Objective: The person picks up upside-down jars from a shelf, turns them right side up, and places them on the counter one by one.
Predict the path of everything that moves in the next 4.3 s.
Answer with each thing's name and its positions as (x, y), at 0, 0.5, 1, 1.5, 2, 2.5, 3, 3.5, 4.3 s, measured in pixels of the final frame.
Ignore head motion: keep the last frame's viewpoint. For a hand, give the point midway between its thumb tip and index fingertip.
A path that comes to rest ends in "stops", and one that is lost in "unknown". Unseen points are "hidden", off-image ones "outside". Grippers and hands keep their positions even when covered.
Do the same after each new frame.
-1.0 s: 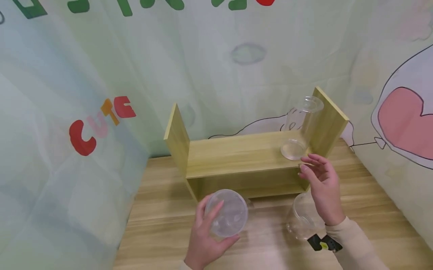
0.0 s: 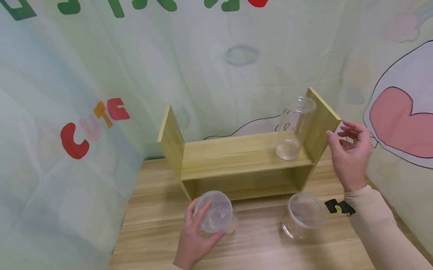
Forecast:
short clear plastic jar with lid: (216, 214) (210, 214) (208, 216) (207, 217) (207, 217) (209, 217) stops
left hand: (210, 216) (204, 215) stops
right hand: (326, 128) (326, 119) (323, 117) stops

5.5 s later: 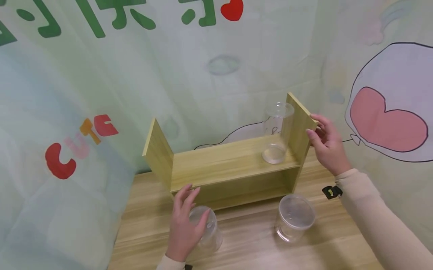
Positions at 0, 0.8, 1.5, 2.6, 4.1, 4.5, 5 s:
left hand: (197, 198) (215, 177) (232, 158) (252, 137) (272, 121) (271, 122) (268, 125)

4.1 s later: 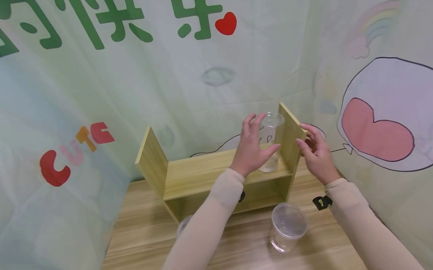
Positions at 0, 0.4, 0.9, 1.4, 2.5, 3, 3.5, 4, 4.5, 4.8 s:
tall clear plastic jar with lid: (270, 142) (270, 142) (267, 143) (261, 146) (240, 156) (232, 160) (227, 166) (223, 172) (221, 179) (222, 183)
left hand: (263, 129) (263, 131) (260, 134) (253, 136) (226, 145) (216, 151) (208, 158) (202, 164) (196, 172) (196, 176)

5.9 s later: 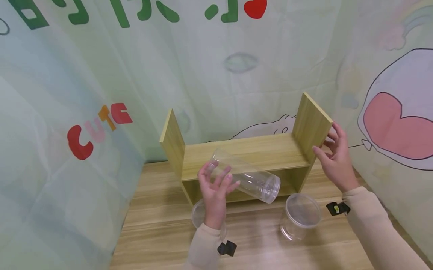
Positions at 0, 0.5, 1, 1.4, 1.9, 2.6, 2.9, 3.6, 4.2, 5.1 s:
tall clear plastic jar with lid: (244, 177) (242, 179) (241, 178) (240, 177) (238, 177) (245, 177) (250, 177) (261, 184) (262, 195) (259, 204)
left hand: (213, 169) (211, 169) (210, 169) (209, 169) (207, 170) (205, 171) (203, 170) (204, 173) (200, 176) (200, 184)
right hand: (312, 134) (309, 146) (287, 164) (268, 175) (260, 180) (269, 176) (277, 172) (280, 174) (264, 186) (249, 198)

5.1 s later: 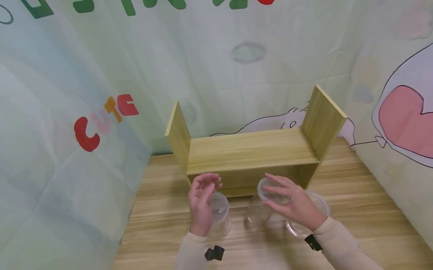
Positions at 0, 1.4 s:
tall clear plastic jar with lid: (265, 201) (259, 209)
left hand: (205, 179) (200, 186)
right hand: (255, 195) (245, 205)

